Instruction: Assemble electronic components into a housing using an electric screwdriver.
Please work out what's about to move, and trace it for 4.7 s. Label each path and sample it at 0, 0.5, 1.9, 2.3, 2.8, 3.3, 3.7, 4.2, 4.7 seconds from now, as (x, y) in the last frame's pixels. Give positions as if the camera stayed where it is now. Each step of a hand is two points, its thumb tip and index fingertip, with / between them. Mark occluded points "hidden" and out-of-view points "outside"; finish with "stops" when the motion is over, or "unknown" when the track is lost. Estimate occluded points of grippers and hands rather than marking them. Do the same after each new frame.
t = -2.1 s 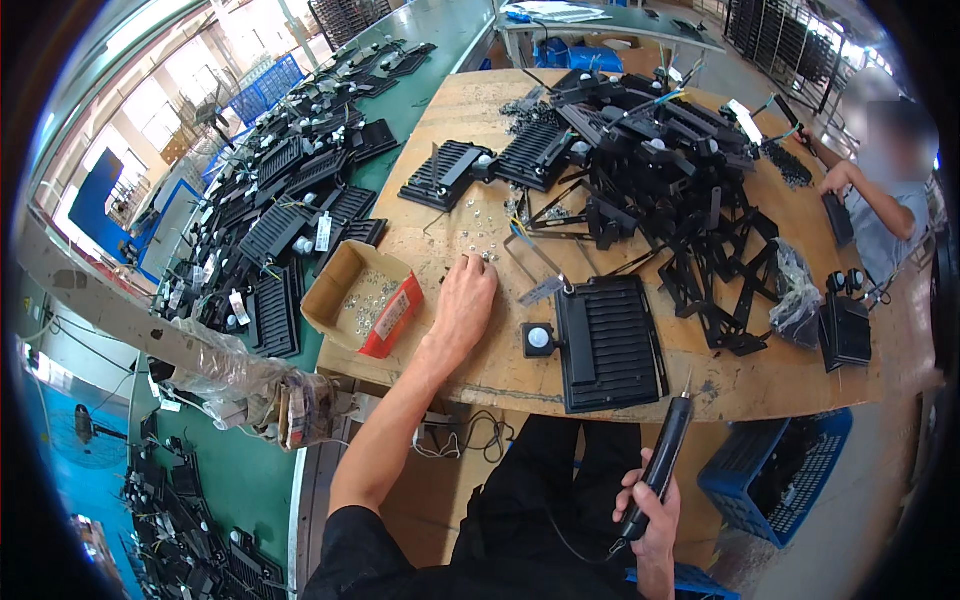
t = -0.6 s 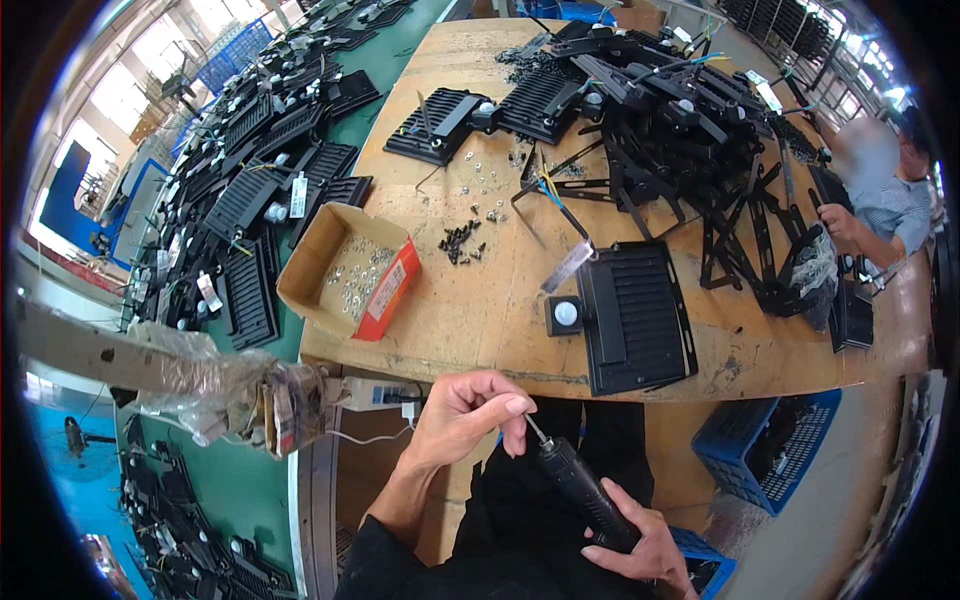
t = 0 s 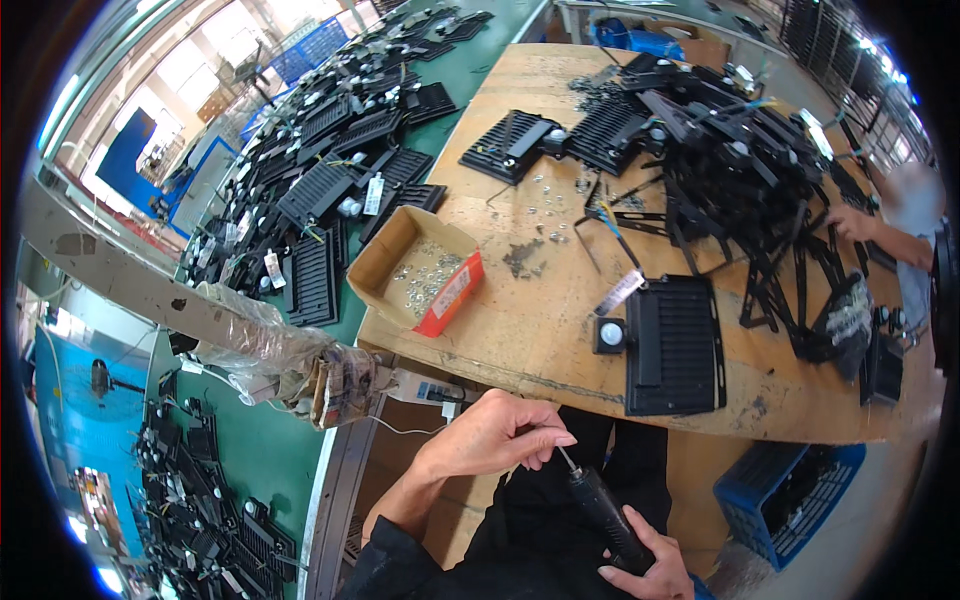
black electric screwdriver: (607, 517) (591, 488) (660, 509) (654, 507) (654, 505) (657, 505) (650, 508) (652, 506) (672, 514)
left hand: (570, 435)/(561, 443) (549, 383)/(555, 393) (658, 389)/(664, 384) (667, 407)/(672, 401) (673, 377)/(686, 366) (729, 335)/(713, 299) (724, 323)/(711, 299) (724, 325)/(711, 304) (720, 352)/(718, 304)
right hand: (605, 568)/(626, 503) (582, 549)/(606, 476) (635, 559)/(670, 508) (631, 556)/(670, 501) (629, 552)/(670, 499) (631, 552)/(675, 498) (631, 557)/(656, 508) (637, 556)/(651, 506) (644, 569)/(673, 515)

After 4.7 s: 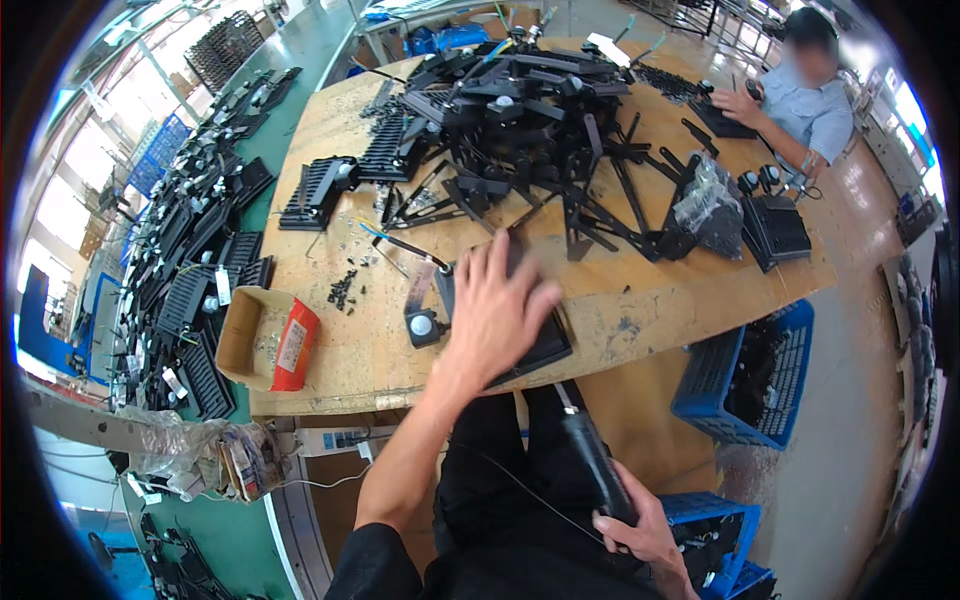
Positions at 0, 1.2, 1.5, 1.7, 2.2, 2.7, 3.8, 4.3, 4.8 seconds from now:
black electric screwdriver: (597, 465) (613, 365) (616, 372) (612, 360) (582, 349) (564, 350) (665, 345) (642, 322) (624, 336)
black floodlight housing with sensor: (510, 312) (212, 561) (226, 543) (229, 551) stops
black floodlight housing with sensor: hidden hidden hidden hidden hidden (134, 484) (487, 360) (508, 350) (503, 352)
left hand: (555, 297)/(534, 254) (239, 563)/(205, 553) (256, 557)/(236, 540) (195, 508)/(197, 503) (145, 448)/(162, 436) (140, 477)/(147, 473) (464, 337)/(468, 314) (440, 246)/(439, 216) (360, 234)/(354, 213)
right hand: (593, 527)/(601, 465) (616, 400)/(626, 356) (611, 409)/(621, 363) (602, 398)/(617, 352) (566, 382)/(595, 334) (556, 397)/(587, 342) (642, 385)/(672, 335) (604, 366)/(648, 319) (578, 382)/(632, 335)

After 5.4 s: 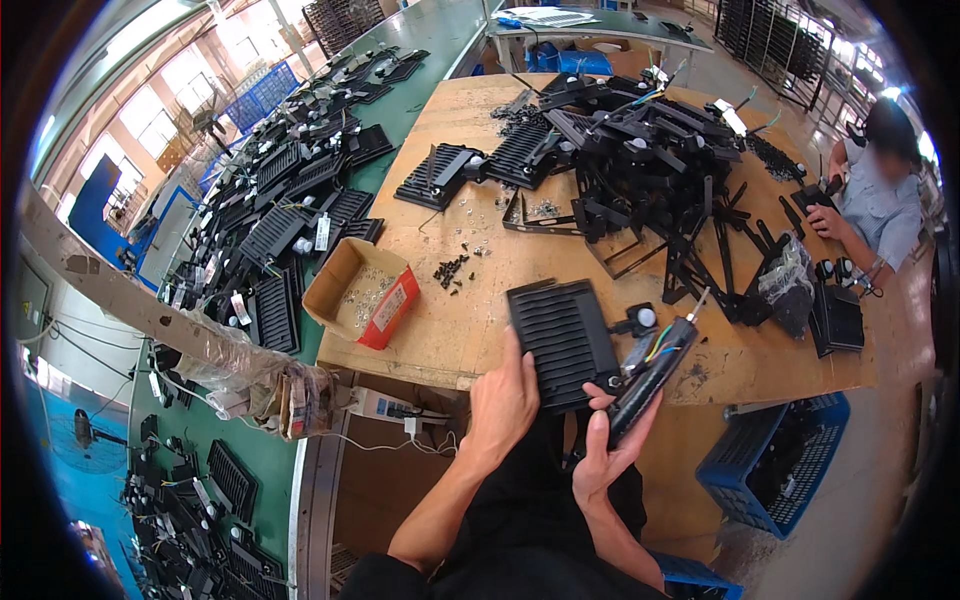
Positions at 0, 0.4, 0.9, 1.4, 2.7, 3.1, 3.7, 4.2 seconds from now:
black electric screwdriver: (648, 378) (677, 374) (669, 427) (684, 439) (554, 478) (554, 474) (594, 466) (612, 510)
black floodlight housing with sensor: (562, 343) (580, 333) stops
black U-shaped mounting bracket: (511, 337) (533, 330) stops
left hand: (526, 359)/(500, 327) (543, 352)/(522, 321) (471, 256)/(470, 248) (462, 257)/(463, 253) (477, 375)/(489, 382) (494, 385)/(493, 390) (482, 253)/(483, 250) (515, 262)/(515, 257)
right hand: (601, 416)/(654, 377) (638, 410)/(684, 374) (649, 457)/(681, 420) (652, 477)/(689, 439) (554, 538)/(569, 474) (555, 530)/(571, 465) (583, 519)/(607, 461) (596, 555)/(623, 504)

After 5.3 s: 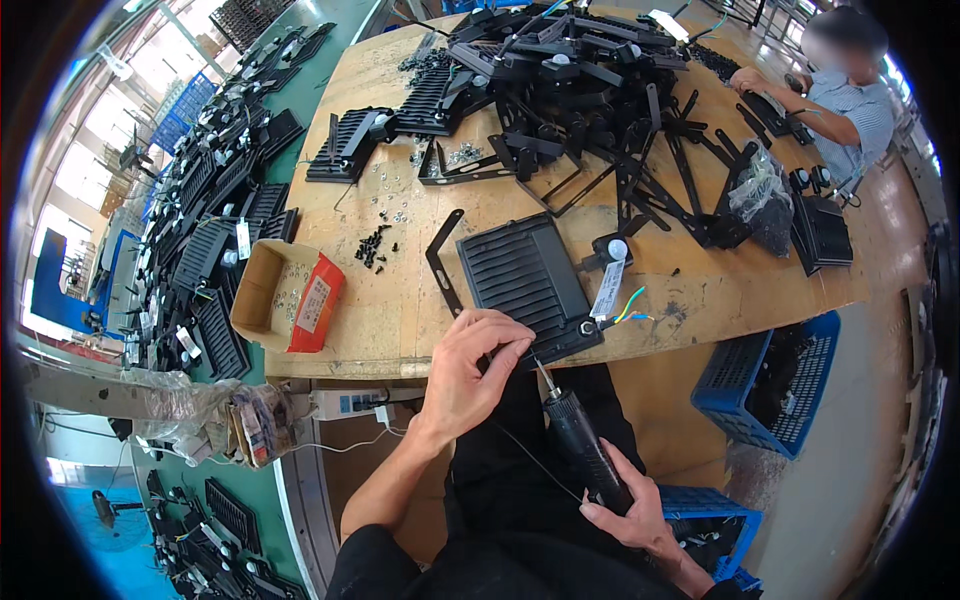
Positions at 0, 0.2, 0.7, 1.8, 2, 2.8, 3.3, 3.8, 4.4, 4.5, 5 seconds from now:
black electric screwdriver: (585, 450) (585, 452) (586, 439) (601, 461) (599, 454) (612, 452) (616, 447) (631, 452) (659, 412) (662, 411) (675, 423)
black floodlight housing with sensor: (528, 289) (527, 290) (533, 288) (536, 304) (535, 301) (536, 301) (534, 300) (523, 333) (509, 275) (524, 276) (528, 277)
black U-shaped mounting bracket: (447, 291) (446, 292) (460, 298) (477, 312) (477, 311) hidden hidden hidden (557, 273) (574, 274) (585, 267)
left hand: (522, 346)/(525, 341) (521, 349)/(527, 345) (446, 260)/(441, 233) (478, 234)/(483, 221) (487, 228)/(482, 220) (546, 271)/(555, 238) (546, 270)/(552, 238) (538, 314)/(542, 260) (487, 266)/(458, 257) (495, 270)/(465, 265) (681, 295)/(676, 282)
right hand: (582, 510)/(600, 443) (579, 512)/(598, 445) (578, 498)/(600, 431) (590, 515)/(613, 456) (588, 511)/(611, 451) (625, 499)/(614, 454) (653, 481)/(606, 459) (631, 509)/(635, 457) (644, 465)/(650, 417) (643, 462)/(650, 417) (659, 451)/(666, 427)

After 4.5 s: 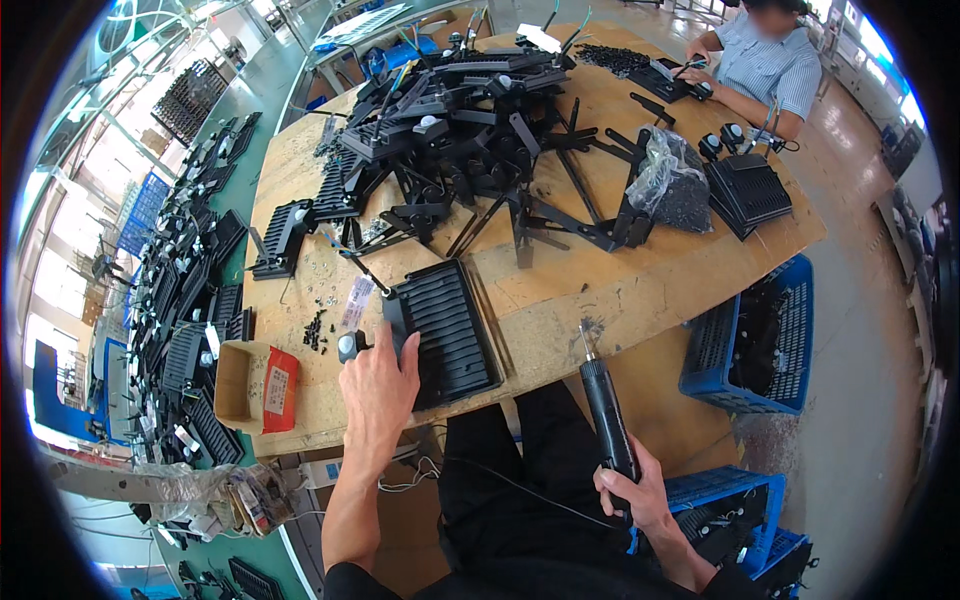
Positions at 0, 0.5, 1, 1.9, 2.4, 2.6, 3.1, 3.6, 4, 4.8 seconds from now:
black electric screwdriver: (610, 424) (628, 432) (585, 430) (532, 491) (532, 473) (550, 456) (562, 454) (551, 484) (533, 479) (552, 472)
black U-shaped mounting bracket: (487, 321) (485, 315) (485, 315) (485, 315) (485, 315) (485, 315) (485, 315) (485, 315) (485, 315) (499, 303)
small black screw: (583, 286) hidden hidden (410, 446) (457, 394) (470, 378) (487, 369) (480, 411) (469, 402) (494, 389)
left hand: (411, 337)/(387, 339) (605, 308)/(598, 296) (492, 342)/(488, 328) (417, 427)/(426, 440) (399, 416)/(409, 412) (318, 359)/(319, 351) (337, 308)/(338, 306) (329, 314)/(332, 305) (365, 353)/(363, 346) (479, 388)/(481, 380)
right hand: (600, 477)/(604, 432) (617, 463)/(623, 437) (585, 481)/(585, 454) (549, 547)/(542, 481) (547, 533)/(543, 471) (557, 516)/(553, 455) (561, 513)/(565, 454) (557, 533)/(559, 482) (540, 531)/(537, 483) (551, 525)/(549, 477)

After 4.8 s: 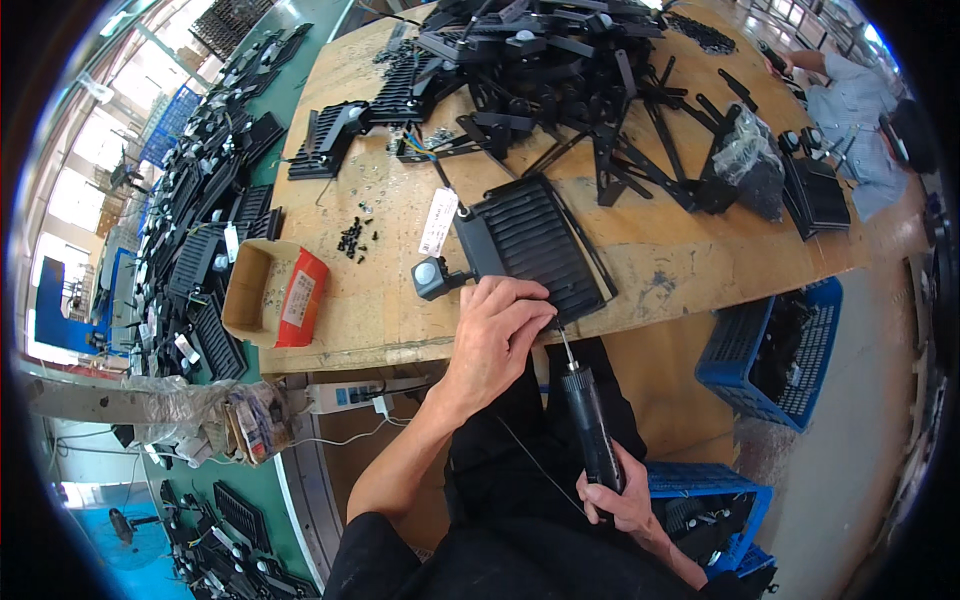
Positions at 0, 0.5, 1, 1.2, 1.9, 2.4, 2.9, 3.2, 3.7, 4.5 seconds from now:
black electric screwdriver: (591, 430) (599, 427) (606, 422) (606, 423) (597, 433) (598, 427) (603, 422) (666, 420) (651, 366) (622, 357)
black floodlight housing with sensor: (528, 252) (534, 249) (536, 264) (538, 264) (537, 268) (535, 265) (533, 262) (542, 258) (468, 397) (208, 547)
black U-shaped mounting bracket: (582, 235) (588, 236) (594, 256) (595, 257) (591, 255) (591, 253) (591, 251) (590, 237) (522, 359) hidden
left hand: (541, 323)/(546, 315) (545, 326)/(558, 314) (577, 220)/(559, 188) (582, 224)/(564, 191) (566, 213)/(562, 196) unknown
right hand: (582, 487)/(585, 435) (591, 484)/(598, 428) (601, 475)/(613, 417) (600, 473)/(619, 409) (590, 490)/(609, 430) (594, 484)/(597, 434) (627, 478)/(590, 445) (654, 465)/(651, 422) (649, 399)/(646, 406) (618, 379)/(622, 392)

